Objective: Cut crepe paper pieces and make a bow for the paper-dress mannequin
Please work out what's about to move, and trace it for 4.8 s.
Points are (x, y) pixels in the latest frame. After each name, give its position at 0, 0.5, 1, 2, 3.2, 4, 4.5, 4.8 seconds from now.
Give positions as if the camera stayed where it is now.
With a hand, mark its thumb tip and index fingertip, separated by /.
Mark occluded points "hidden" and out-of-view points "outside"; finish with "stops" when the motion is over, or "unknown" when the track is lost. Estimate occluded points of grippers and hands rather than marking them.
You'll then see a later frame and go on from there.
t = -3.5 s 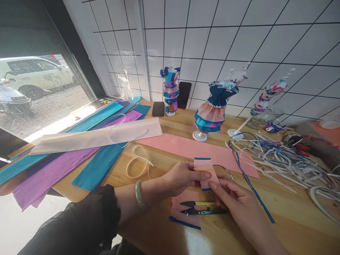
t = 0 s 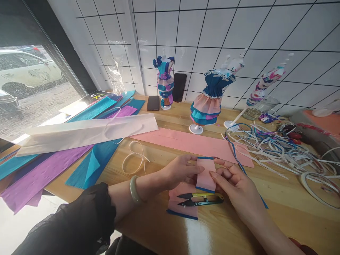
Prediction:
small pink crepe paper piece with blue-trimmed ends: (206, 174) (207, 176) (206, 170) (205, 168) (205, 167) (207, 166) stops
left hand: (208, 169)/(204, 165) (210, 171)/(214, 172) (207, 174)/(208, 165) (208, 174)/(208, 166) (207, 175)/(209, 164) (208, 176)/(212, 165) (210, 179)/(213, 165) (209, 179)/(212, 165)
right hand: (211, 171)/(214, 162) (213, 170)/(214, 161) (215, 170)/(212, 161) (212, 181)/(206, 178) (212, 180)/(208, 176) (211, 176)/(209, 176) stops

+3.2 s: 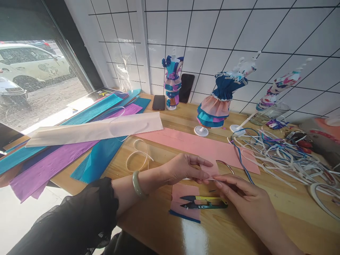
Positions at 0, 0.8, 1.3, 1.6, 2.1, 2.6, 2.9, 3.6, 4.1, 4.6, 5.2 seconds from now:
right hand: (217, 184)/(213, 179) (217, 180)/(214, 180) (218, 180)/(216, 180) (218, 180)/(216, 181) (218, 181)/(215, 181) (219, 179)/(215, 180) stops

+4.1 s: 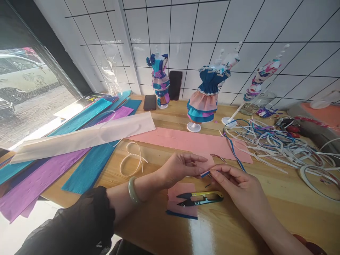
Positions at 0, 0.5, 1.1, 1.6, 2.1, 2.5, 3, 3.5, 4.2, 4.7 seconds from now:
right hand: (212, 172)/(209, 172) (212, 172)/(209, 173) (211, 171)/(210, 172) (211, 171)/(211, 171) (212, 170)/(212, 166) (211, 170)/(213, 161) (212, 173)/(210, 161) (215, 178)/(206, 171) (218, 177)/(209, 171) (216, 181)/(206, 177)

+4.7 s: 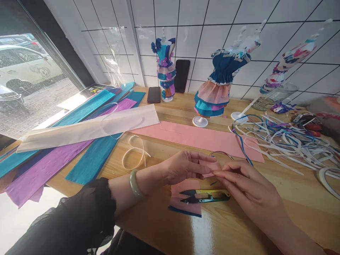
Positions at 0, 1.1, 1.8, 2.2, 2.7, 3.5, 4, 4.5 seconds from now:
small pink crepe paper piece with blue-trimmed ends: (211, 168) (207, 169) (209, 166) (214, 163) (218, 161) stops
left hand: (214, 171)/(219, 162) (212, 180)/(218, 162) (213, 175)/(216, 156) (214, 164)/(204, 142) (224, 185)/(218, 169) (215, 169)/(217, 171) stops
right hand: (224, 180)/(213, 175) (220, 181)/(211, 179) (217, 179)/(211, 180) (222, 177)/(215, 175) (226, 174)/(219, 171) (223, 175)/(216, 171) (220, 173)/(215, 171) (223, 173)/(218, 171)

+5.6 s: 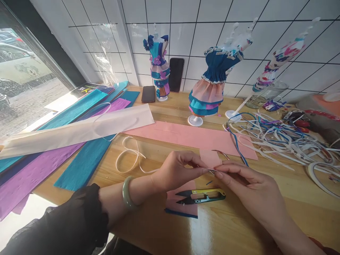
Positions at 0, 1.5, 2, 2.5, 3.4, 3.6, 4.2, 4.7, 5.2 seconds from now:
small pink crepe paper piece with blue-trimmed ends: (211, 160) (211, 160) (211, 161) (212, 163) (199, 170) (199, 170) (202, 167) (213, 170) (215, 171)
left hand: (211, 171)/(211, 171) (210, 171)/(209, 169) (210, 170)/(210, 170) (208, 163)/(207, 158) (205, 164)/(203, 150) (204, 162)/(202, 149) (198, 149)/(197, 145) (215, 181)/(212, 165) (208, 169)/(208, 170)
right hand: (217, 174)/(215, 172) (217, 173)/(212, 172) (217, 174)/(215, 172) (217, 175)/(214, 174) (209, 184)/(205, 188) (209, 184)/(204, 188) (211, 183)/(207, 184) (218, 172)/(217, 170) (215, 175)/(212, 166)

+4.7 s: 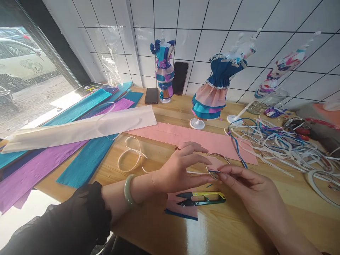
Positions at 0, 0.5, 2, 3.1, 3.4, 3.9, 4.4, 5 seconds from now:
small pink crepe paper piece with blue-trimmed ends: (214, 173) (216, 174) (216, 182) (209, 179) (209, 177) (209, 180) (209, 178) (207, 175)
left hand: (216, 184)/(213, 168) (210, 171)/(210, 172) (213, 174)/(217, 173) (214, 175)/(215, 171) (215, 175)/(216, 170) (211, 172)/(213, 173) (213, 173)/(211, 172) (213, 169)/(209, 167)
right hand: (220, 175)/(218, 173) (216, 178)/(214, 168) (220, 175)/(214, 171) (219, 178)/(210, 170) (217, 177)/(209, 173) (216, 176)/(211, 174) (215, 174)/(211, 170) (214, 171)/(209, 168)

